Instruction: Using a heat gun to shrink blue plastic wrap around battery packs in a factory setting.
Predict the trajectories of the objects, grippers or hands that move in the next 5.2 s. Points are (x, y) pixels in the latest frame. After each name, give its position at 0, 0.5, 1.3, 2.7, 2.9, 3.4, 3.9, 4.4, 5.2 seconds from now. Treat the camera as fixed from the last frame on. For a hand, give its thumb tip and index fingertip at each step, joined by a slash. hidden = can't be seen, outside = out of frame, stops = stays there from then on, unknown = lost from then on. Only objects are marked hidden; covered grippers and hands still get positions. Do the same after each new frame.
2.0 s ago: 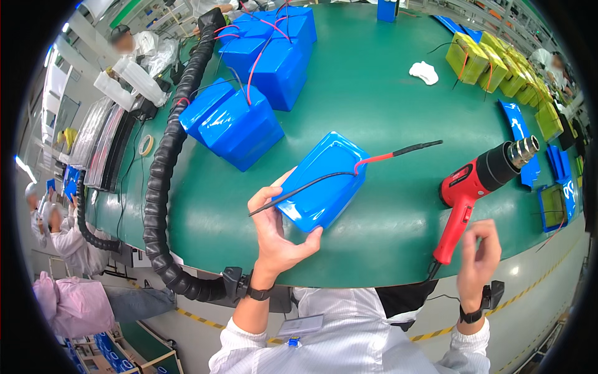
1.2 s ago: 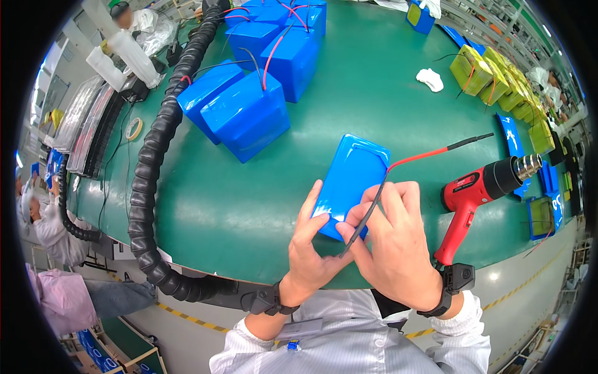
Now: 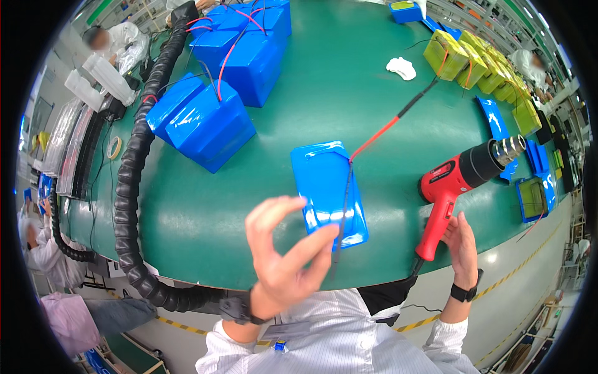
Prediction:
blue shrink-wrapped battery pack: (329, 194) (329, 194) (329, 194) (329, 199) (328, 200) (332, 200) (329, 199) (324, 190) (297, 191)
red heat gun: (450, 180) (488, 175) (536, 210) (568, 195) (559, 202) (541, 213) (540, 218) (534, 196) (477, 185)
left hand: (319, 242)/(327, 228) (366, 160)/(377, 89) (303, 106)/(313, 90) (328, 230)/(341, 163) (322, 232)/(326, 163) (321, 238)/(325, 170) (256, 183)/(247, 172) (347, 245)/(358, 225) (298, 221)/(259, 183)
right hand: (462, 212)/(441, 212) (479, 202)/(468, 196) (531, 238)/(565, 209) (558, 226)/(562, 223) (553, 232)/(558, 229) (545, 239)/(561, 227) (533, 248)/(563, 215) (537, 228)/(556, 214) (475, 197)/(459, 210)

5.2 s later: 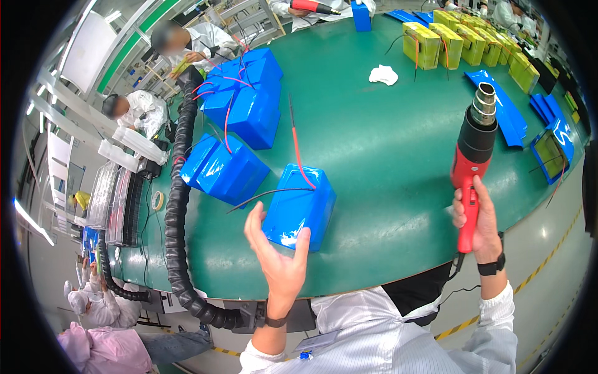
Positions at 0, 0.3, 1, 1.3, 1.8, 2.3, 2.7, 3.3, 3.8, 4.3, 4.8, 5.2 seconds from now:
blue shrink-wrapped battery pack: (300, 208) (300, 206) (309, 198) (309, 201) (302, 205) (296, 205) (308, 204) (305, 205) (323, 207) (304, 214) (290, 234) (300, 220)
red heat gun: (471, 164) (454, 159) (452, 158) (452, 161) (452, 161) (452, 161) (452, 161) (452, 161) (452, 161) (452, 161) (452, 156) (505, 151)
left hand: (305, 230)/(269, 206) (292, 218)/(254, 188) (319, 199)/(304, 164) (318, 199)/(307, 164) (311, 181)/(324, 161) (323, 178)/(335, 179) (321, 226)/(333, 173) (326, 212)/(338, 178) (340, 187)/(334, 174) (293, 180)/(283, 184) (254, 217)/(264, 195) (314, 242)/(257, 219)
right hand: (477, 176)/(464, 194) (458, 170)/(446, 187) (461, 171)/(443, 187) (475, 178)/(467, 182) (310, 202)/(325, 181) (316, 191)/(320, 185) (321, 189)/(327, 187) (327, 188)/(329, 184) (338, 183)/(339, 170) (470, 185)/(475, 190) (464, 166)/(447, 180) (502, 165)/(486, 169)

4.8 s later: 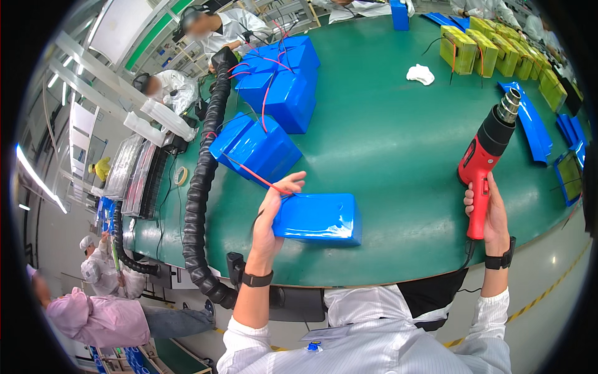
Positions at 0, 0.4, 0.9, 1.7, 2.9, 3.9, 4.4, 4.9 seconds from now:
blue shrink-wrapped battery pack: (318, 219) (328, 206) (338, 205) (343, 203) (343, 203) (339, 203) stops
red heat gun: (480, 161) (530, 162) (556, 160) (493, 198) (519, 141) (483, 163) (483, 166) (485, 168)
left hand: (283, 197)/(295, 177) (339, 230)/(285, 201) (309, 219)/(317, 207) (263, 188)/(270, 193) (308, 229)/(304, 191) (310, 221)/(312, 211) (317, 235)/(312, 209) (318, 228)/(313, 217)
right hand: (491, 172)/(473, 184) (526, 176)/(511, 178) (550, 189)/(554, 186) (526, 217)/(541, 191) (519, 178)/(520, 172) (490, 170)/(478, 189) (493, 178)/(478, 195) (499, 182)/(478, 199)

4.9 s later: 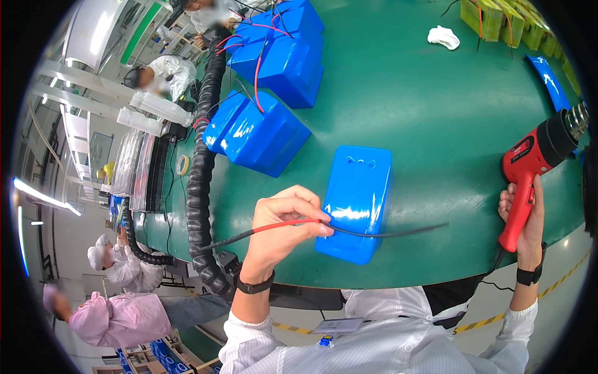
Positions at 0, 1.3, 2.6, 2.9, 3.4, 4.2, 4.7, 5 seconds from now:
blue shrink-wrapped battery pack: (356, 203) (362, 201) (403, 161) (407, 161) (397, 161) (343, 78) (336, 41) (337, 44)
left hand: (332, 232)/(325, 218) (326, 225)/(323, 216) (400, 167)/(400, 143) (400, 167)/(389, 136) (356, 167)/(342, 112) (377, 99)/(315, 92) (358, 77)/(312, 61) (345, 88)/(311, 77)
right hand: (537, 174)/(514, 191) (334, 272)/(392, 193) (448, 174)/(450, 131) (441, 163)/(442, 129) (463, 155)/(442, 126) (369, 126)/(373, 114) (360, 141)/(361, 134) (351, 144)/(355, 143)

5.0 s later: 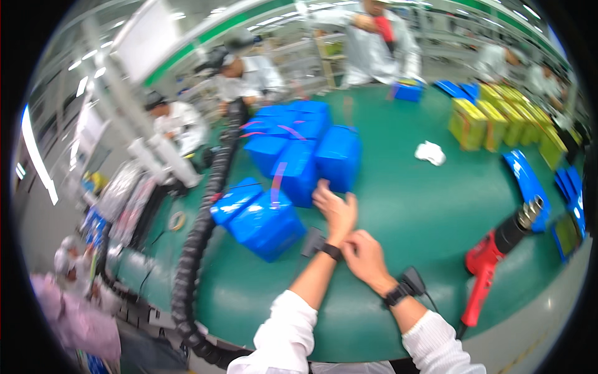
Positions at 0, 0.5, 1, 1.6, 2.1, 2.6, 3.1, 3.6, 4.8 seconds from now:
red heat gun: (487, 254) (487, 254) (487, 254) (487, 254) (487, 254) (487, 254) (487, 254) (460, 264) (563, 297)
yellow battery pack in loose blue sleeve: (567, 234) (567, 234) (567, 234) (567, 234) (576, 232) (571, 230) (558, 249) (546, 269) (477, 249)
left hand: (348, 195)/(323, 180) (377, 246)/(381, 241) (379, 269)/(382, 259) (426, 299)/(433, 279) (420, 297)/(427, 276) (421, 298)/(428, 276) (472, 302)/(465, 268) (446, 315)/(446, 292) (521, 345)/(536, 317)
right hand: (345, 245)/(348, 244) (365, 261)/(365, 254) (486, 324)/(485, 328) unknown

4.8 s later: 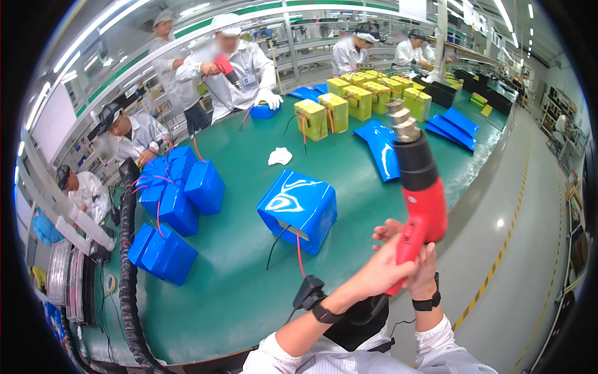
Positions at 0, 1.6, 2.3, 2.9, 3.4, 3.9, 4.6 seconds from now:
red heat gun: (425, 206) (437, 228) (460, 228) (379, 249) (349, 247) (344, 246) (349, 246)
yellow battery pack in loose blue sleeve: (298, 211) (313, 204) (252, 267) (220, 288) stops
left hand: (415, 264)/(418, 236) (329, 228)/(286, 198) (249, 300)/(243, 275) (205, 315)/(197, 297) (207, 313)/(204, 305) stops
right hand: (439, 241)/(390, 227) (458, 220)/(448, 223) (453, 248)/(443, 241) (403, 274)/(401, 268) (374, 273)/(376, 262) (370, 271)/(372, 258) (374, 274)/(376, 263)

